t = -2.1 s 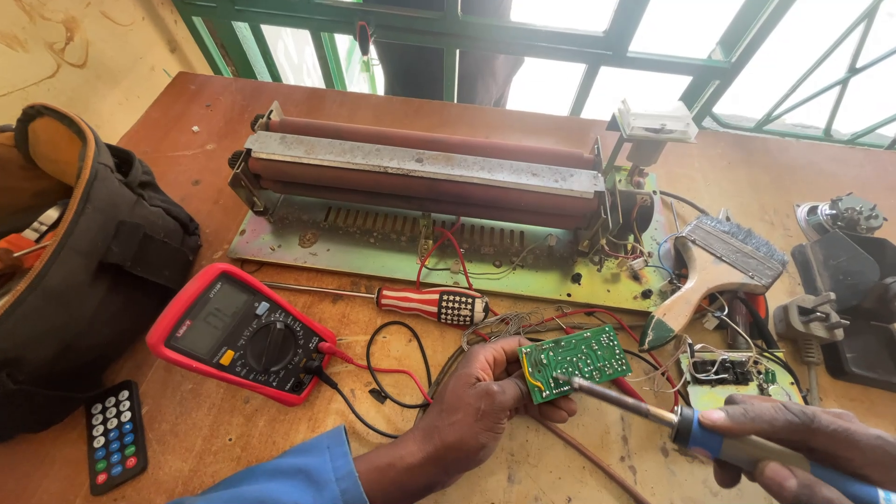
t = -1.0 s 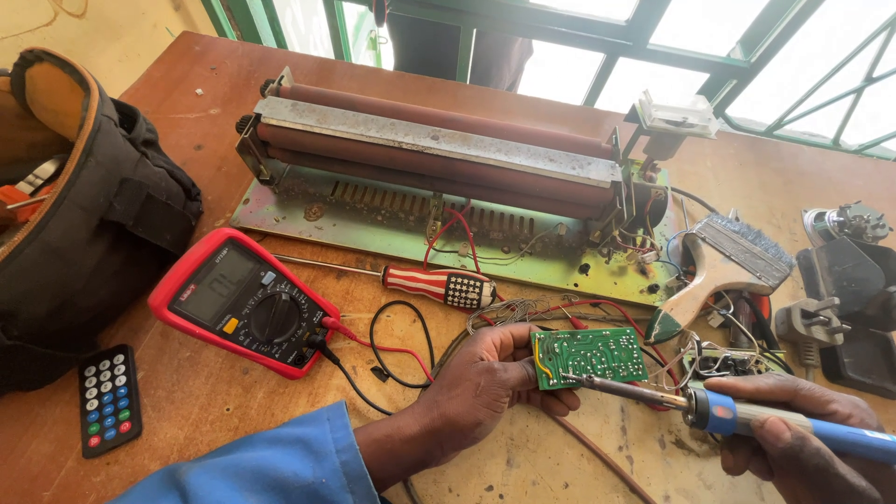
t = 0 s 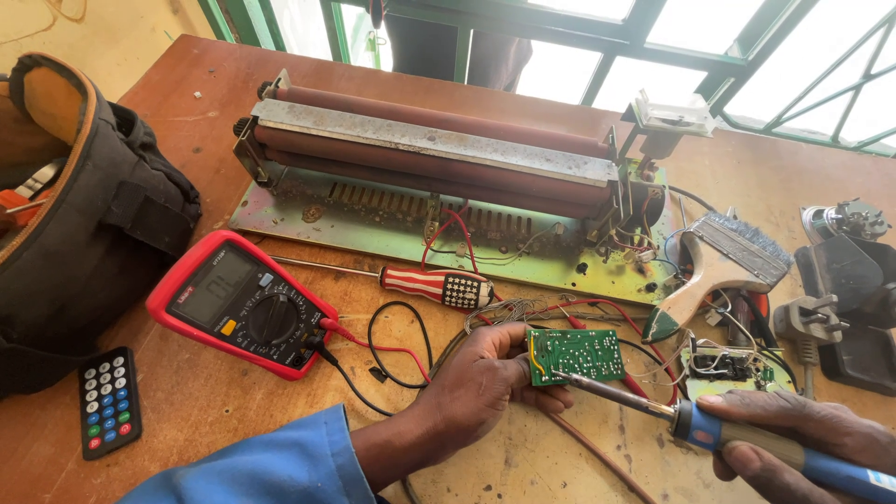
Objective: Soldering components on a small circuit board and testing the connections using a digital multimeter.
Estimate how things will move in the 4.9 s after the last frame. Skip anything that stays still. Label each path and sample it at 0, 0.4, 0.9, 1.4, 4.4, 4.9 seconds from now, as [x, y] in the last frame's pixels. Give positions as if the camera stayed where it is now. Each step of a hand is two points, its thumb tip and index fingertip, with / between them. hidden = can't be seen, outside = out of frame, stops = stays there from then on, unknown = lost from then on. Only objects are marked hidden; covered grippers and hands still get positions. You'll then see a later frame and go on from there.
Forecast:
small green circuit board: [575, 356] [579, 369] [581, 377] [623, 392] [563, 330] [562, 335]
blue-handled soldering iron: [739, 437] [736, 442] [743, 457] [682, 388] [719, 485] [724, 480]
left hand: [557, 359]/[575, 348] [535, 365]/[549, 385] [529, 397]/[557, 399] [602, 411]/[606, 400] [560, 374]/[575, 364] [559, 372]/[562, 370]
right hand: [733, 450]/[708, 396] [713, 445]/[691, 406] [732, 462]/[697, 420] [631, 452]/[674, 382] outside/[724, 459] outside/[727, 448]

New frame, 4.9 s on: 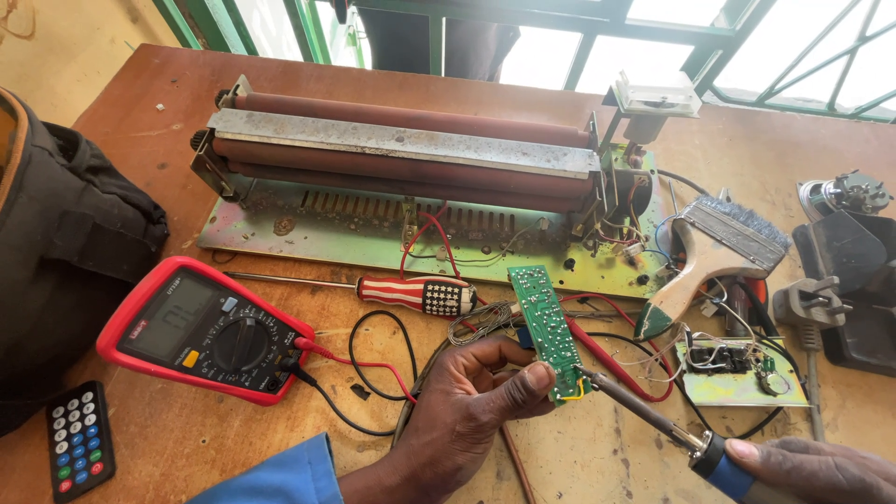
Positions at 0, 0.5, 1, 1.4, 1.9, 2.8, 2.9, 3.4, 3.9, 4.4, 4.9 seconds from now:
small green circuit board: [549, 332] [548, 320] [526, 290] [507, 226] [508, 223] [510, 262] [509, 266] [492, 279] [519, 285] [518, 284] [524, 301]
blue-handled soldering iron: [728, 466] [743, 458] [742, 401] [744, 321] [725, 306] [701, 306] [709, 308] [720, 312] [643, 293] [626, 322] [619, 342]
left hand: [546, 372]/[551, 368] [538, 351]/[543, 358] [519, 321]/[520, 329] [513, 293]/[493, 271] [499, 268]/[488, 261] [502, 290]/[496, 277] [500, 292]/[496, 283] [471, 302]/[479, 301] [533, 309]/[539, 280] [555, 317]/[542, 294] [555, 337]/[539, 313]
right hand: outside/[730, 433] [779, 484]/[723, 418] [752, 408]/[698, 359] [758, 332]/[691, 281] [741, 321]/[680, 271] [705, 304]/[656, 280] [711, 307]/[660, 280] [724, 310]/[673, 278] [577, 363]/[614, 280] [561, 362]/[588, 316] [559, 380]/[582, 340]

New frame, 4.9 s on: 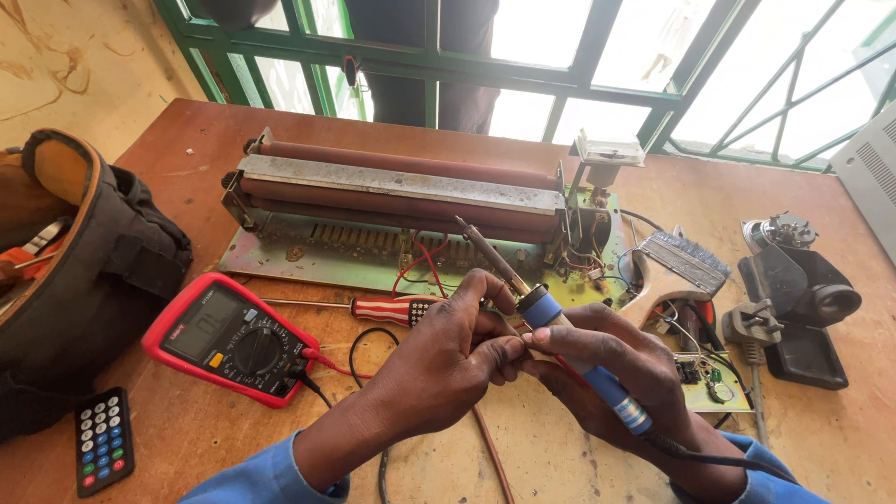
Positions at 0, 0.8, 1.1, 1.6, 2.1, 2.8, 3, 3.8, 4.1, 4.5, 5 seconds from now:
small green circuit board: [498, 311] [487, 309] [494, 303] [597, 339] [736, 391] [637, 377] [563, 368] [530, 391] [528, 394] [530, 398] [526, 386]
blue-handled soldering iron: [560, 329] [559, 309] [577, 308] [831, 305] outside [832, 336] stops
left hand: [523, 341]/[510, 321] [512, 343]/[480, 300] [503, 340]/[476, 307] [601, 375]/[592, 294] [706, 423]/[720, 349] [613, 405]/[620, 307] [549, 398]/[555, 304] [523, 378]/[524, 351] [521, 377]/[522, 355] [522, 373]/[526, 365] [495, 352]/[520, 346]
right hand: [526, 374]/[540, 336] [541, 340]/[540, 309] [555, 323]/[560, 300] [833, 300]/[844, 285] outside [738, 339]/[702, 328] [615, 405]/[602, 327] [577, 441]/[577, 364] [576, 446]/[578, 366] [573, 453]/[575, 370] [578, 439]/[575, 363]

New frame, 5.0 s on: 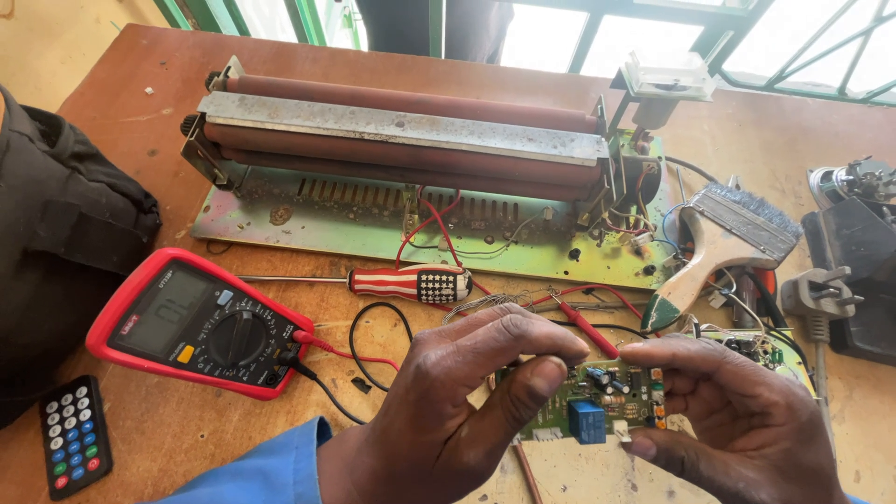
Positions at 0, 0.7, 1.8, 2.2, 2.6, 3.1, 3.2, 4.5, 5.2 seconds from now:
small green circuit board: [585, 403] [585, 401] [610, 403] [617, 439] [621, 464] stops
stars-and-stripes screwdriver: [399, 283] [399, 283] [399, 283] [399, 283] [414, 285] [433, 289] [438, 286] [336, 226] [347, 279]
left hand: [556, 376]/[583, 358] [596, 453]/[595, 367] [580, 396]/[553, 349] [461, 223]/[448, 237] [477, 363]/[459, 331] [440, 320]/[448, 270] [433, 317]/[445, 267] [320, 245]/[318, 204] [333, 280]/[323, 250]
right hand: [631, 445]/[626, 354] [645, 438]/[639, 345] [662, 375]/[638, 373] [630, 375]/[664, 445] [627, 383]/[680, 423] [628, 374]/[641, 389] [603, 361]/[611, 361] [485, 263]/[471, 259] [612, 355]/[611, 331]

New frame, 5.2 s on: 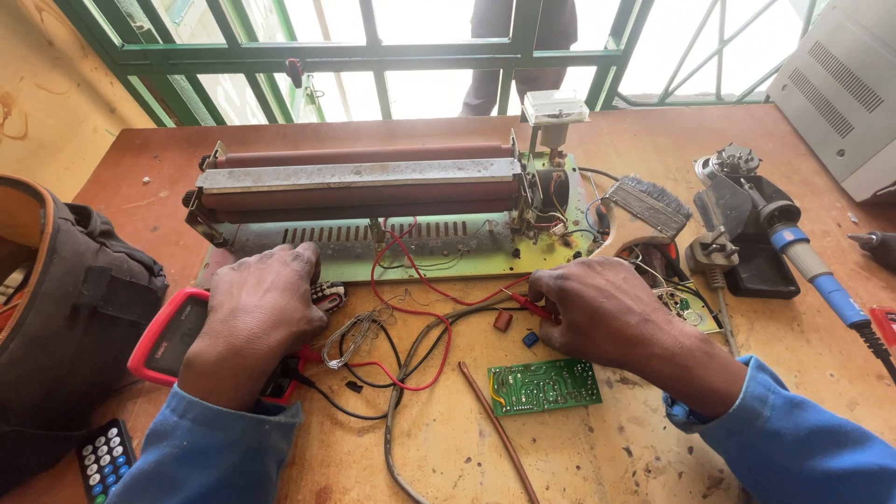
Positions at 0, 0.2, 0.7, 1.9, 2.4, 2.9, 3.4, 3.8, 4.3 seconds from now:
red multimeter probe: [536, 309] [530, 285] [691, 192] [672, 240] [746, 188] [713, 126] [529, 213] [517, 210] [604, 325]
black multimeter probe: hidden hidden hidden hidden [740, 271] [625, 224] [531, 326] [509, 323] [273, 200]
stars-and-stripes screwdriver: [325, 295] [323, 293] [305, 304] stops
left hand: [315, 304]/[304, 281] [321, 307]/[306, 269] [485, 338]/[475, 313] [647, 423]/[673, 375] [654, 385]/[665, 370] [579, 301]/[555, 298] [513, 388]/[560, 346] [505, 348]/[529, 342] [323, 211]/[274, 210]
right hand: [548, 326]/[545, 307] [539, 308]/[534, 298] [715, 193]/[694, 150] [662, 277]/[680, 277] [709, 224]/[710, 209] [635, 166]/[604, 117] [491, 234]/[502, 244] [506, 219]/[483, 258] [583, 275]/[519, 288]

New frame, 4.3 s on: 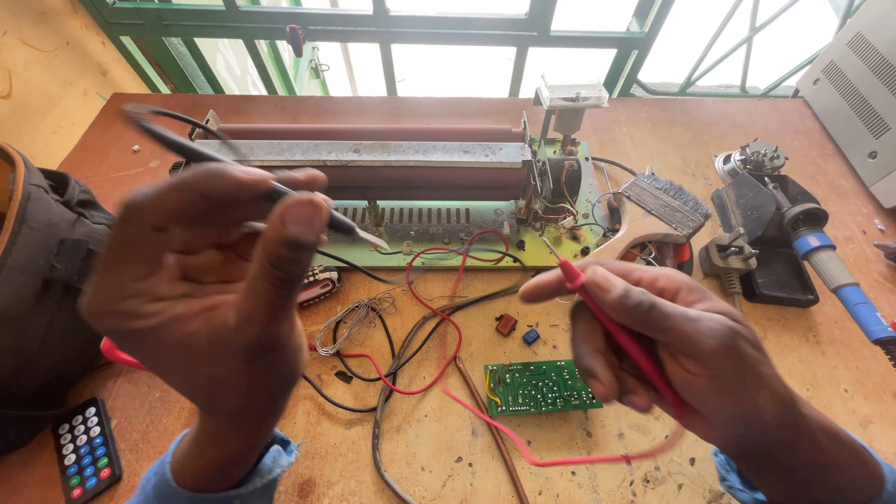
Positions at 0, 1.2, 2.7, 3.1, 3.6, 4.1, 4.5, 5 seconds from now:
small green circuit board: [542, 386] [542, 386] [544, 376] [543, 332] [507, 267] [511, 250] [525, 230] [516, 257]
red multimeter probe: [626, 340] [625, 415] [630, 385] [637, 343] [584, 271] [605, 250] [635, 227] [647, 231]
black multimeter probe: [252, 178] [478, 362] [482, 390] [488, 358] [461, 274] [434, 265] [423, 247] [409, 262]
left hand: [310, 193]/[253, 190] [511, 369]/[457, 363] [519, 392]/[510, 365] [518, 379]/[511, 333] [499, 296]/[476, 239] [489, 292]/[450, 235] [473, 276]/[441, 222] [441, 263]/[428, 240]
right hand: [599, 277]/[526, 287] [602, 440]/[567, 368] [572, 406]/[554, 361] [572, 368]/[562, 314] [529, 290]/[514, 241] [546, 281]/[532, 225] [563, 265]/[556, 213] [566, 220]/[557, 260]

